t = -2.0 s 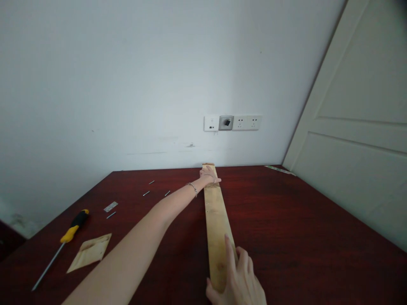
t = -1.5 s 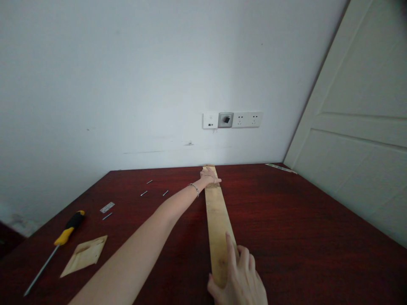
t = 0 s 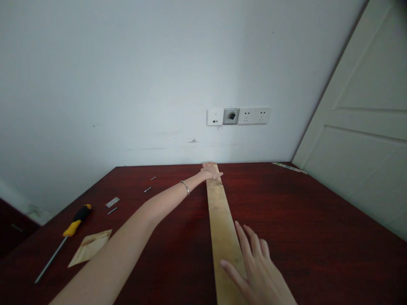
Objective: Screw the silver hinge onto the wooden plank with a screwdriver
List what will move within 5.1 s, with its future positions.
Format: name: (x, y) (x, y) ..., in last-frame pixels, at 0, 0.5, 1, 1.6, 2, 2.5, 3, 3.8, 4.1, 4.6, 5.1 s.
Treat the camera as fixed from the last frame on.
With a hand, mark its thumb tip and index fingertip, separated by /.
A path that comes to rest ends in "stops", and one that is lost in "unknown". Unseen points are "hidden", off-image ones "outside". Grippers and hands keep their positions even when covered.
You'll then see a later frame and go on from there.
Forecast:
small wooden piece: (91, 247) (91, 247) (91, 247) (85, 257) (87, 257) (99, 238) (171, 194) (197, 202) (196, 201) (195, 204) (196, 206)
left hand: (222, 175)/(212, 166) (151, 188)/(160, 173) (65, 265)/(93, 231) (62, 285)/(84, 249) (66, 281)/(85, 247) (87, 253)/(103, 227) (164, 206)/(170, 187) (192, 212)/(194, 198) (190, 212)/(192, 198) (190, 215)/(191, 199) (191, 217)/(192, 200)
right hand: (226, 258)/(233, 226) (190, 226)/(187, 198) (108, 263)/(115, 225) (92, 270)/(100, 240) (92, 269)/(98, 240) (109, 246)/(106, 226) (180, 200)/(179, 185) (207, 205)/(206, 190) (216, 198)/(214, 190) (222, 218)/(219, 187) (223, 220)/(221, 189)

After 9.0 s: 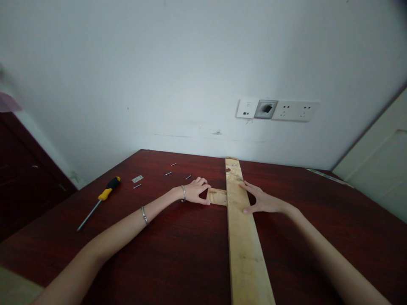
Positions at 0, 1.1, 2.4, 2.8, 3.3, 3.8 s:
left hand: (210, 206)/(211, 189) (133, 176)/(136, 174) (133, 183)/(143, 178) (133, 183)/(141, 179) (132, 185)/(141, 179) (132, 182)/(141, 173)
right hand: (244, 213)/(240, 184) (188, 181)/(186, 175) (195, 192)/(191, 191) (196, 192)/(192, 192) (198, 192)/(194, 192) (201, 190)/(196, 189)

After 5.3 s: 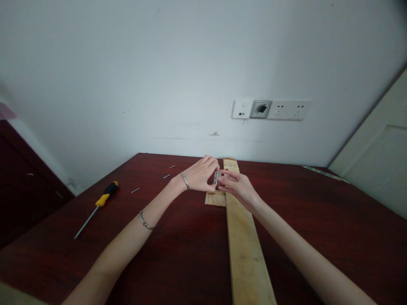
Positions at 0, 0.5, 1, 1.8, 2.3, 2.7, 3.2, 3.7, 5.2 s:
left hand: (215, 185)/(217, 174) (216, 183)/(218, 173) (221, 179)/(217, 178) (220, 179)/(218, 180) (225, 180)/(220, 179) (223, 178)/(220, 178) (223, 176)/(219, 177) (221, 175)/(218, 175) (224, 180)/(219, 180)
right hand: (218, 180)/(219, 172) (220, 181)/(221, 173) (221, 180)/(223, 177) (219, 181)/(223, 181) (218, 182)/(223, 182) (217, 183)/(220, 172) (218, 185)/(216, 170) (223, 183)/(221, 168) (224, 186)/(222, 174)

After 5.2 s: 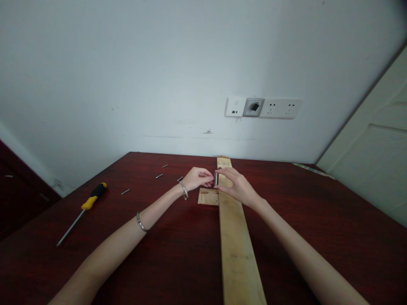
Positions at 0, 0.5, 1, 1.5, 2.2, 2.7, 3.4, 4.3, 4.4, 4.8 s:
left hand: (217, 179)/(212, 180) (220, 179)/(218, 180) (216, 178)/(215, 179) (215, 178)/(216, 177) (221, 185)/(222, 184) (218, 182)/(218, 184) (210, 174)/(213, 174) (218, 184)/(220, 178) (218, 182)/(218, 173) (218, 193)/(221, 167)
right hand: (217, 186)/(215, 173) (215, 185)/(214, 173) (216, 186)/(214, 169) (221, 174)/(218, 175) (223, 177)/(221, 181) (223, 174)/(223, 178) (218, 176)/(217, 168) (218, 175)/(218, 172) stops

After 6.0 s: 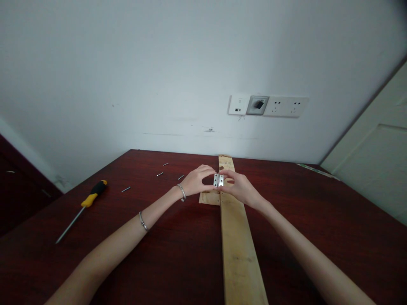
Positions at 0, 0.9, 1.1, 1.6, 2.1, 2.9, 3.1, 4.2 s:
silver hinge: (218, 180) (221, 196) stops
left hand: (217, 188)/(219, 175) (220, 205)/(220, 192) stops
right hand: (218, 187)/(217, 175) (224, 203)/(221, 193) stops

